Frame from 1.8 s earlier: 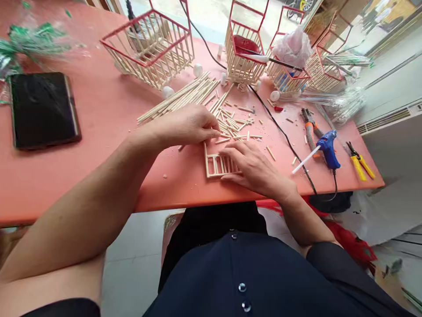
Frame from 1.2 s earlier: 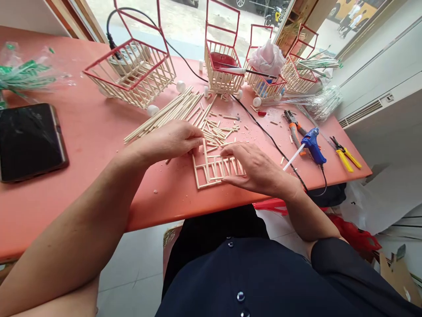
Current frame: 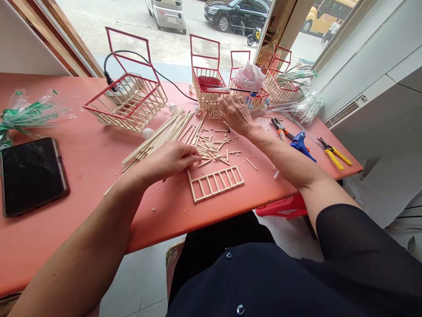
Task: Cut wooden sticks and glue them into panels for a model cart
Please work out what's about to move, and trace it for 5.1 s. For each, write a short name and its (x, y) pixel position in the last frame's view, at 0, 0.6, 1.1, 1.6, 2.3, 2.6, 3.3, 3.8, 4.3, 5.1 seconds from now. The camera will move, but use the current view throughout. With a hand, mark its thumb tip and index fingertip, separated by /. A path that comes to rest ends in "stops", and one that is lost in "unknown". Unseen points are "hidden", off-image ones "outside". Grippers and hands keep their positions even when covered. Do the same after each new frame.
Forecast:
long wooden stick: hidden hidden hidden hidden hidden hidden (180, 145) (187, 134) (221, 158) (212, 138)
left hand: (196, 159)/(197, 168) (202, 163)/(198, 166) (205, 161)/(200, 164) (177, 139)/(174, 145) (171, 140)/(171, 142) (177, 146)/(174, 149) (178, 153)/(170, 160) (184, 134)/(182, 139) (217, 157)/(218, 160) (199, 139)/(198, 137)
right hand: (223, 111)/(214, 103) (237, 140)/(235, 144) (233, 142)/(235, 150) (284, 118)/(269, 136) (298, 117)/(278, 132) (295, 117)/(278, 134) (321, 116)/(294, 128) (287, 120)/(269, 130) (221, 163)/(227, 174) (223, 139)/(224, 146)

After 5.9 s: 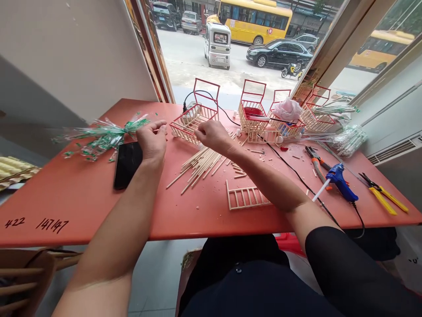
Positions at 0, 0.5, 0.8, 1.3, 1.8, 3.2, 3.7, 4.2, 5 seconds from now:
long wooden stick: (181, 127) (183, 127) (186, 129) (186, 129) (186, 131) (186, 130) (193, 132) (234, 152) (257, 163)
left hand: (165, 127)/(166, 122) (172, 127)/(173, 124) (174, 129)/(173, 127) (175, 130)/(175, 128) (175, 130)/(175, 128) (174, 132)/(175, 128) (164, 121)/(164, 113) (234, 154)/(231, 156) (254, 165)/(247, 171)
right hand: (198, 131)/(198, 141) (200, 129)/(196, 129) (204, 134)/(201, 134) (202, 130)/(199, 135) (204, 133)/(198, 138) (205, 135)/(199, 139) (207, 138)/(209, 140) (241, 154)/(239, 157) (266, 153)/(266, 154)

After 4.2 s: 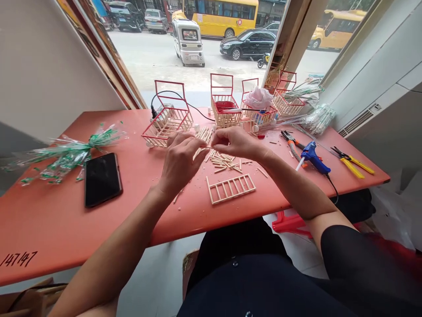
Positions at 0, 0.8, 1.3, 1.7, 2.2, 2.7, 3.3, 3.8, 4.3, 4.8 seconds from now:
yellow-handled wire stripper: (349, 161) (349, 161) (346, 160) (345, 159) (345, 163) (347, 161) (358, 152) (372, 141) (236, 156) (232, 156)
long wooden stick: (208, 146) (233, 153) (242, 149) (245, 144) (241, 146) (241, 147) (241, 148) (236, 134) (226, 123) (229, 132)
left hand: (208, 148)/(207, 150) (230, 156)/(226, 163) (234, 161)/(228, 165) (236, 162)/(228, 165) (236, 166)/(226, 167) (235, 166)/(226, 167) (235, 166)/(228, 167) (231, 156)/(224, 159) (221, 146)/(217, 151) (220, 149)/(220, 155)
right hand: (216, 147)/(215, 150) (240, 142)/(240, 143) (334, 147)/(333, 147) (336, 163)/(335, 158) (344, 168)/(350, 164) (341, 163)/(345, 168) unknown

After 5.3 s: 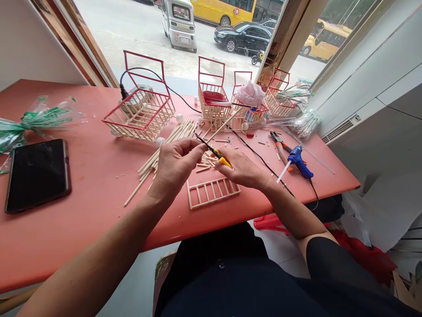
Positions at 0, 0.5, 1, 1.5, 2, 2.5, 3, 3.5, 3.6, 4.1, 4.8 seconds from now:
long wooden stick: (219, 129) (219, 132) (211, 142) (217, 138) (220, 133) (219, 135) (221, 134) stops
left hand: (206, 147)/(207, 152) (209, 149)/(206, 153) (198, 127)/(203, 146) (209, 152)/(198, 166) (218, 152)/(209, 157) (220, 151)/(206, 160) (222, 150)/(210, 157) (204, 151)/(205, 158) (206, 151)/(206, 160) (220, 150)/(211, 157) (219, 153)/(210, 160)

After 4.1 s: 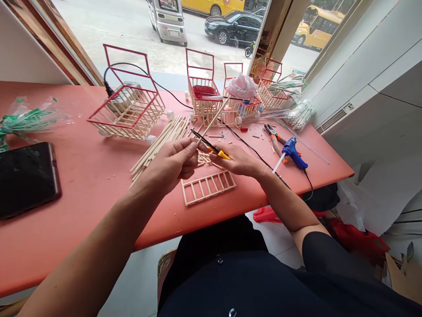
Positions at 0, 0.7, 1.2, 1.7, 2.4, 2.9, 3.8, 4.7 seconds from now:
right hand: (202, 157)/(207, 158) (203, 159)/(216, 160) (202, 157)/(221, 158) (209, 159)/(222, 158) (203, 160)/(211, 163) (201, 158)/(217, 161) (203, 158)/(222, 159) (203, 159)/(210, 162)

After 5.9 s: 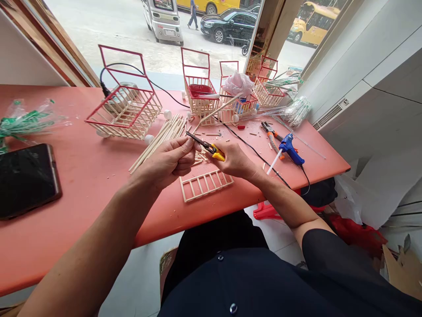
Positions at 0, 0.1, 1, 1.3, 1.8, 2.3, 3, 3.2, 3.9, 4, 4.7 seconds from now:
yellow-handled wire stripper: (211, 149) (211, 148) (385, 118) (392, 136) (350, 133) (250, 119) (218, 127) (219, 128) (223, 130) stops
long wooden stick: (196, 129) (192, 139) (226, 137) (239, 128) (256, 116) (232, 136) (207, 150) (194, 165) (212, 145) (209, 143) (196, 123)
cut wooden stick piece: hidden (246, 113) (246, 113) (264, 142) (260, 132) (250, 134) (211, 145) (211, 147) (216, 145) (213, 143) (198, 129)
left hand: (203, 138)/(197, 151) (203, 138)/(198, 151) (227, 142)/(218, 149) (257, 142)/(257, 140) (257, 121)/(261, 125) (248, 142)/(234, 148) (229, 145)/(209, 159) (226, 145)/(213, 162) (216, 142)/(224, 146) (215, 139)/(219, 145) (202, 133)/(202, 133)
right hand: (197, 157)/(218, 157) (197, 155)/(218, 157) outside/(350, 101) (391, 130)/(345, 129) (349, 127)/(324, 128) (234, 118)/(230, 124) (198, 132)/(212, 136) (200, 136)/(214, 137) (200, 135)/(209, 135) (201, 136)/(205, 138) (207, 134)/(204, 135)

